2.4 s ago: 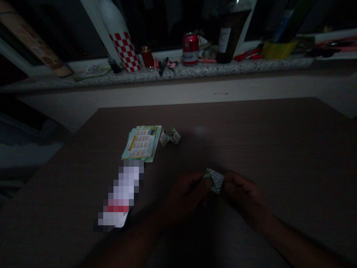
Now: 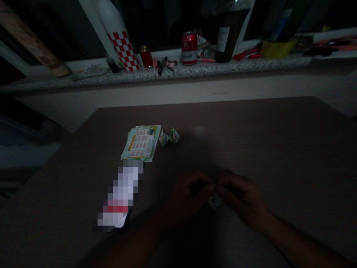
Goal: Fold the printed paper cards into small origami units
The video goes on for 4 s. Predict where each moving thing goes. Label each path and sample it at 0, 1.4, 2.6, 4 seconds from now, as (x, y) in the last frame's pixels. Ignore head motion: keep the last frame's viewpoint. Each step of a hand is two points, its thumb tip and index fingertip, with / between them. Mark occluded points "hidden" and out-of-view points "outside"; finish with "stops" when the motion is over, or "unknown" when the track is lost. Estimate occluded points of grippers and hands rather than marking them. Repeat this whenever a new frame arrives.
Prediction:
folded printed paper card: (215, 198) (229, 183) (228, 192) (216, 190)
left hand: (214, 187)/(213, 192) (220, 205)/(221, 203) (224, 199)/(220, 214) (216, 198)/(218, 190)
right hand: (216, 187)/(218, 196) (238, 167)/(233, 170) (231, 173)/(226, 175) (223, 195)/(218, 190)

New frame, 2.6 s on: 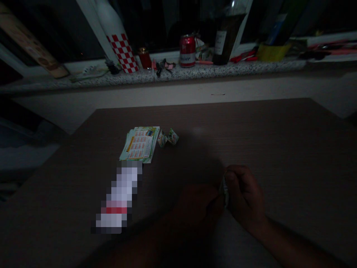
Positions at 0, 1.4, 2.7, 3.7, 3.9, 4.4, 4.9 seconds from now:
folded printed paper card: (225, 192) (214, 191) (216, 191) (218, 186) (217, 184) stops
left hand: (222, 199)/(217, 214) (214, 198)/(215, 190) (211, 193)/(214, 193) (210, 185)/(213, 183) (211, 188)/(212, 182) stops
right hand: (228, 174)/(224, 175) (220, 196)/(215, 190) (221, 194)/(218, 194) (219, 189)/(214, 179) (221, 188)/(216, 175) stops

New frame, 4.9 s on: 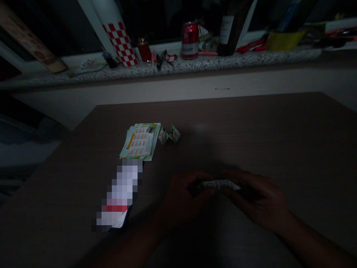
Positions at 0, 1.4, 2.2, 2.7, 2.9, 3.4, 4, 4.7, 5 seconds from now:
left hand: (213, 190)/(214, 181) (214, 191)/(215, 183) (212, 185)/(214, 188) (211, 182)/(213, 181) (210, 180)/(213, 183) (214, 185)/(217, 188) (214, 186)/(218, 188) (215, 188)/(217, 190) (215, 187)/(217, 191)
right hand: (226, 189)/(221, 175) (226, 189)/(223, 175) (234, 188)/(221, 182) (232, 185)/(224, 180) (232, 182)/(225, 179) (227, 185)/(225, 186) (225, 185)/(226, 185) stops

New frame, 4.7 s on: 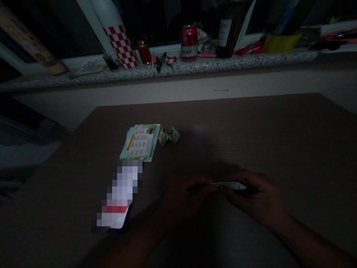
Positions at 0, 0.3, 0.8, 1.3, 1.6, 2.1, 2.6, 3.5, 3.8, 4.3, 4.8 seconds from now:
folded printed paper card: (225, 185) (225, 185) (224, 185) (224, 184) (222, 184) (222, 185) (220, 189) stops
left hand: (214, 188)/(216, 190) (214, 188)/(216, 191) (215, 187)/(216, 190) (214, 186)/(215, 188) (211, 186)/(211, 181) (211, 188)/(213, 183) (214, 193)/(217, 191) (215, 193)/(217, 191) (212, 190)/(213, 187) (212, 191)/(212, 189) (213, 195)/(216, 191)
right hand: (223, 187)/(225, 186) (223, 187)/(225, 185) (222, 187)/(224, 182) (223, 186)/(224, 181) (225, 185)/(225, 183) (224, 187)/(224, 184) (222, 192)/(223, 193) (221, 191)/(219, 190) (222, 189)/(221, 187) (224, 191)/(223, 190) (222, 194)/(221, 194)

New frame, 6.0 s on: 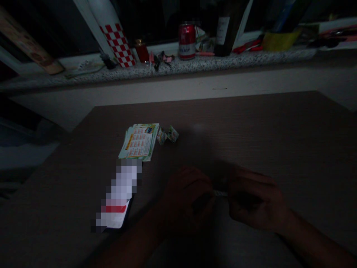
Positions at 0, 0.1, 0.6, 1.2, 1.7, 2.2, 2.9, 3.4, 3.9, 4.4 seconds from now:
folded printed paper card: (220, 192) (221, 193) (222, 194) (224, 192) (222, 191) (215, 184) (219, 184) (222, 189) (222, 184) (220, 180)
left hand: (213, 198)/(216, 198) (215, 200)/(217, 200) (215, 200)/(218, 197) (215, 193)/(216, 192) (217, 193)/(207, 190) (203, 182)/(204, 184) (212, 185)/(209, 195) (213, 191)/(212, 199) (216, 189)/(217, 182) (214, 189)/(219, 186)
right hand: (230, 197)/(232, 201) (230, 198)/(232, 204) (229, 201)/(231, 205) (231, 195)/(232, 201) (232, 192)/(234, 198) (231, 184)/(229, 185) (216, 191)/(217, 192) (215, 195)/(223, 203) (216, 193)/(217, 198) (216, 191)/(217, 193)

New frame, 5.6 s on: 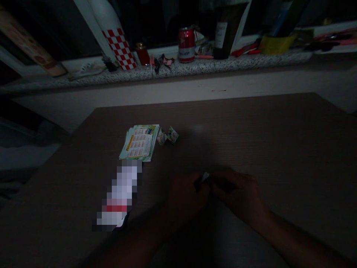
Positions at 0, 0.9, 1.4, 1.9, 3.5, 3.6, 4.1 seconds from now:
folded printed paper card: (206, 178) (203, 184) (201, 183) (174, 163) hidden hidden hidden
left hand: (206, 183)/(207, 186) (202, 178)/(205, 183) (200, 178)/(201, 185) (176, 164)/(179, 167) (128, 144)/(132, 142) (129, 147)/(133, 145) (128, 147)/(132, 149)
right hand: (213, 183)/(209, 181) (212, 189)/(206, 182) (206, 191)/(195, 179) (180, 167)/(179, 170) (151, 142)/(154, 141) (144, 148)/(146, 146) (141, 157)/(145, 155)

